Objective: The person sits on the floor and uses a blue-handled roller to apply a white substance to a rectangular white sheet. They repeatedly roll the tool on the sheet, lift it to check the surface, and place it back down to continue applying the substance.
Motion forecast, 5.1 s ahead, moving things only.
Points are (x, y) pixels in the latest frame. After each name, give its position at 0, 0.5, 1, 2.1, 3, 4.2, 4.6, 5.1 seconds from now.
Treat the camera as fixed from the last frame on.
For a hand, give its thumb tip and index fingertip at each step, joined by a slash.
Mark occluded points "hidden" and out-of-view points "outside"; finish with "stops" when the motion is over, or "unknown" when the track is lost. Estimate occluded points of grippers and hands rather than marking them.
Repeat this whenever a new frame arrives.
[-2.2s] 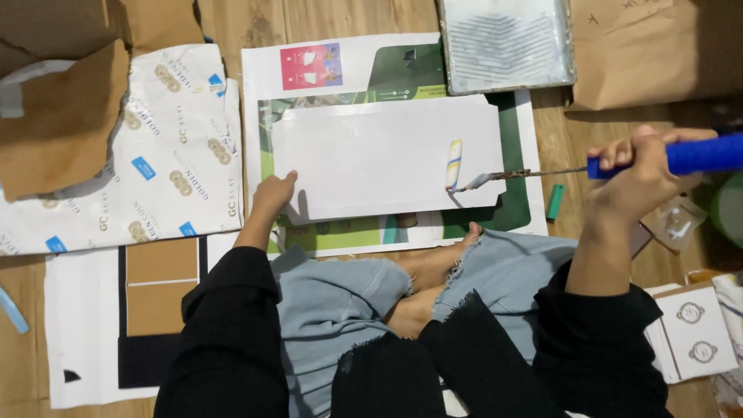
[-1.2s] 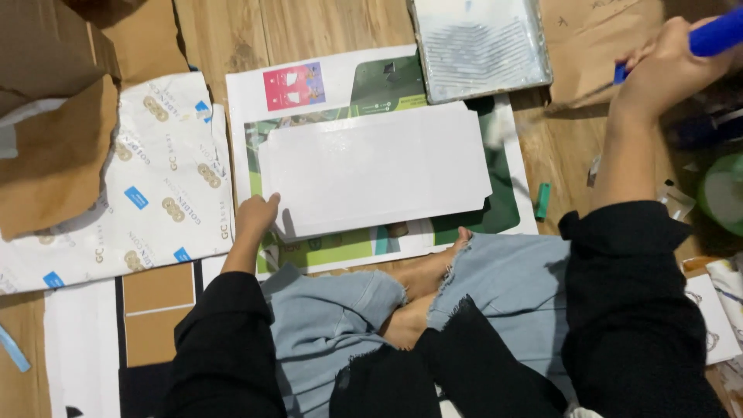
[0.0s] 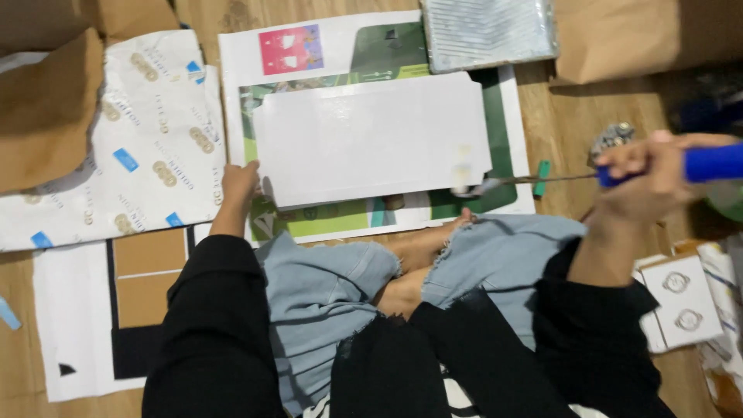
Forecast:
blue-handled paint roller: (608, 175) (529, 159) (519, 161) stops
left hand: (256, 161)/(252, 170) (260, 163)/(262, 183) (262, 164)/(258, 158) (270, 159)/(255, 161) (308, 176)/(279, 130) (310, 165)/(297, 145) (288, 181)/(259, 154) (273, 152)/(254, 147)
right hand: (653, 137)/(663, 151) (567, 122)/(591, 130) (553, 128)/(572, 136) (556, 128)/(570, 138) (561, 127)/(574, 140) (561, 128)/(579, 136) stops

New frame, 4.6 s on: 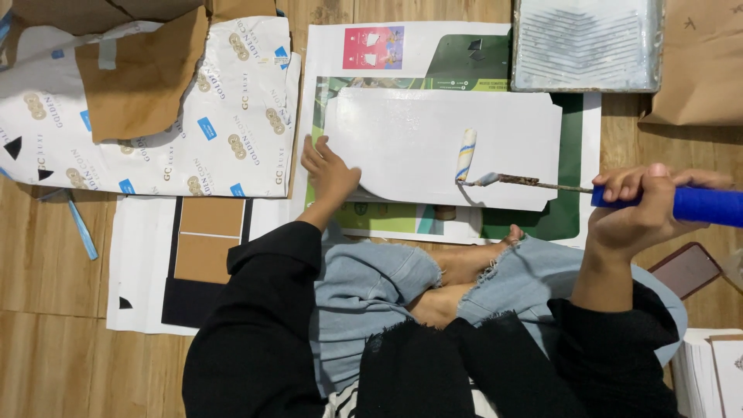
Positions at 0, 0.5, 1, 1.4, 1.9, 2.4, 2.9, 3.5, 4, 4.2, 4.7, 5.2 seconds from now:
blue-handled paint roller: (601, 195) (602, 195) (734, 178) (714, 127) (700, 135) (695, 122) (696, 120) (696, 123) (616, 115) (590, 106) (591, 102) (649, 64)
white sheet with black backing: (445, 149) (445, 148) (440, 145) (460, 145) outside outside outside (326, 2) (349, 2) stops
left hand: (348, 171)/(326, 141) (341, 140)/(322, 133) (326, 127)/(330, 126) (347, 124)/(353, 118) outside (252, 50)/(244, 40) (277, 80)/(276, 80) (331, 85)/(327, 77) (329, 130)/(308, 112) (338, 176)/(324, 146) (335, 184)/(326, 150) (324, 170)/(324, 152)
right hand: (654, 165)/(681, 173) (656, 164)/(680, 174) outside outside (742, 135)/(733, 147) (742, 125)/(721, 136) outside/(721, 141) outside/(718, 147) (612, 132)/(630, 115) (577, 131)/(589, 113) (578, 129)/(585, 110) (640, 81)/(653, 64)

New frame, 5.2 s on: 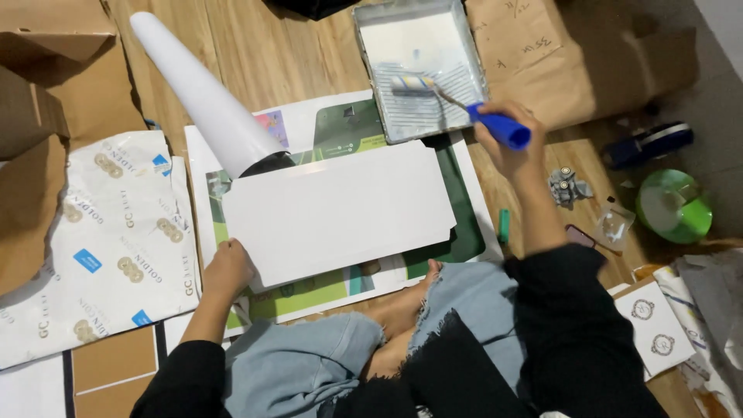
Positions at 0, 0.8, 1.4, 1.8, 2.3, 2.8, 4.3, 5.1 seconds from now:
blue-handled paint roller: (478, 113) (487, 91) (516, 117) (494, 100) (523, 82) (461, 105) (430, 171) (308, 142)
left hand: (240, 263)/(235, 244) (242, 266)/(233, 238) (239, 266)/(232, 240) (238, 264)/(230, 238) (245, 264)/(231, 241) (246, 276)/(234, 244) (243, 269)/(236, 240) (235, 277)/(231, 240)
right hand: (478, 126)/(481, 113) (493, 89)/(502, 93) (534, 107)/(539, 110) (504, 104)/(510, 108) (549, 76)/(556, 82) (469, 116)/(477, 110) (434, 122)/(449, 134) (306, 98)/(324, 103)

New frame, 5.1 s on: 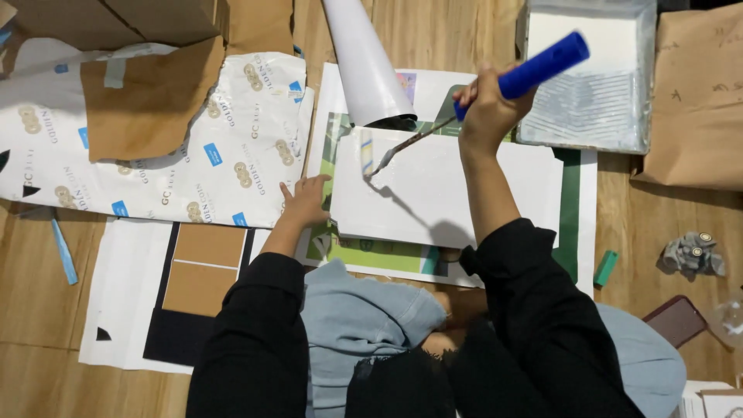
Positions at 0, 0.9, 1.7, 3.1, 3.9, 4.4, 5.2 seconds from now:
blue-handled paint roller: (463, 109) (502, 181) (503, 205) outside (720, 143) (572, 195) (424, 150)
left hand: (324, 215)/(330, 180) (323, 216)/(328, 183) (320, 212)/(324, 181) (315, 203)/(325, 178) (314, 210)/(324, 180) (323, 210)/(313, 168) (281, 194)/(283, 171)
right hand: (482, 64)/(499, 75) (546, 148)/(560, 151) (530, 178)/(546, 183) outside outside (609, 161)/(636, 162) (439, 111)/(458, 119)

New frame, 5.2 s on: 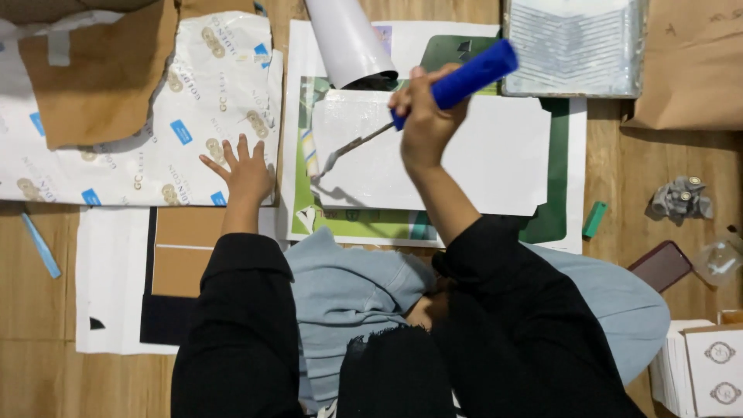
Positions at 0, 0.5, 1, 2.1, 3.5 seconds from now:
blue-handled paint roller: (402, 117) (423, 82) (425, 103) (673, 234) (529, 116)
left hand: (260, 173)/(261, 147) (277, 164)/(277, 145) (272, 161)/(277, 140) (303, 180)/(302, 194) (303, 177)/(306, 191)
right hand: (415, 72)/(436, 80) (443, 35)/(468, 44) (453, 48)/(472, 56) (724, 202)/outside (578, 76)/(594, 80)

